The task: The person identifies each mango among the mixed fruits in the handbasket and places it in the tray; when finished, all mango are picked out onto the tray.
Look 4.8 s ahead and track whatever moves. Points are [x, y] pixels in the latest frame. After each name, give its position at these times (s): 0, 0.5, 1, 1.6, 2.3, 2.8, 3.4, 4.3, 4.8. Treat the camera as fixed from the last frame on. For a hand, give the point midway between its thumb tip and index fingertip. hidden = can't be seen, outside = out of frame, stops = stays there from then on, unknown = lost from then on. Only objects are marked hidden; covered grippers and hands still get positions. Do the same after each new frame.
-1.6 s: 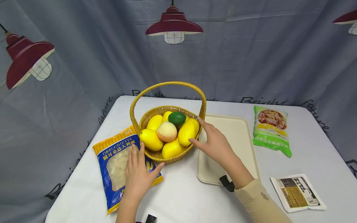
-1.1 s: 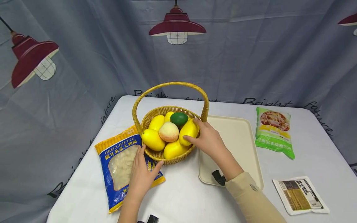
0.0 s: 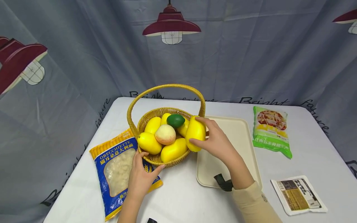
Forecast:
yellow mango: [195, 134] [221, 124] [209, 127] stops
right hand: [197, 129] [226, 119] [211, 122] [210, 118] [212, 119] [216, 117] [211, 124] [145, 141] [143, 140]

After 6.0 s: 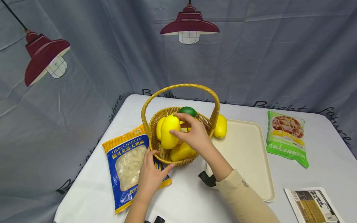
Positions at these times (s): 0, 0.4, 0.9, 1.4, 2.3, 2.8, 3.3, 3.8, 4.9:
yellow mango: [170, 131] [201, 129] [241, 125] [238, 128] stops
right hand: [176, 123] [213, 117] [251, 114] [247, 118] [255, 116] [246, 120] [200, 129] [195, 122] [192, 127]

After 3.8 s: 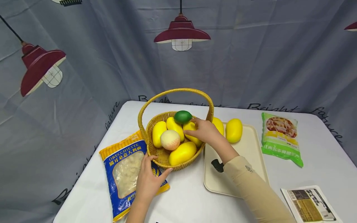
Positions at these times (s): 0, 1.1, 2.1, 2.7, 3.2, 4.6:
yellow mango: [192, 133] [188, 132] [188, 132] [205, 132] [254, 127] [250, 131]
right hand: [191, 126] [188, 130] [189, 128] [210, 128] [263, 122] [256, 127]

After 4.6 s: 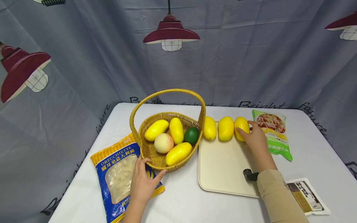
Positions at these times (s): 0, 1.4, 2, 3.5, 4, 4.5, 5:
yellow mango: [176, 131] [176, 130] [172, 130] [210, 149] [209, 156] stops
right hand: [248, 124] [179, 122] [173, 126] [218, 142] [216, 148] [216, 148] [216, 151]

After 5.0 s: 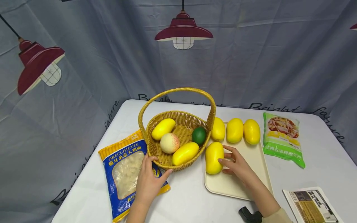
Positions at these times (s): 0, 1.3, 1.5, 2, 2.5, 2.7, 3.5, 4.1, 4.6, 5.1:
yellow mango: [186, 154] [185, 153] [184, 153] [182, 154] [183, 147] [192, 145] [248, 156] [241, 160] [237, 158] [237, 156]
right hand: [224, 153] [187, 150] [186, 153] [184, 155] [186, 145] [195, 143] [251, 150] [242, 153] [239, 151] [234, 139]

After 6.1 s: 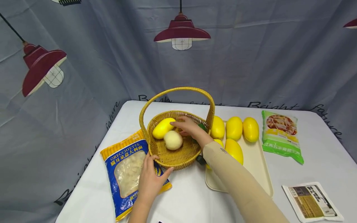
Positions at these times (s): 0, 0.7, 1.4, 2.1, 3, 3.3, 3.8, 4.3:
yellow mango: [164, 128] [163, 128] [163, 124] [178, 119] [239, 143] [256, 150] [256, 158] [254, 157]
right hand: [177, 120] [170, 119] [170, 116] [189, 109] [248, 131] [263, 138] [260, 146] [258, 146]

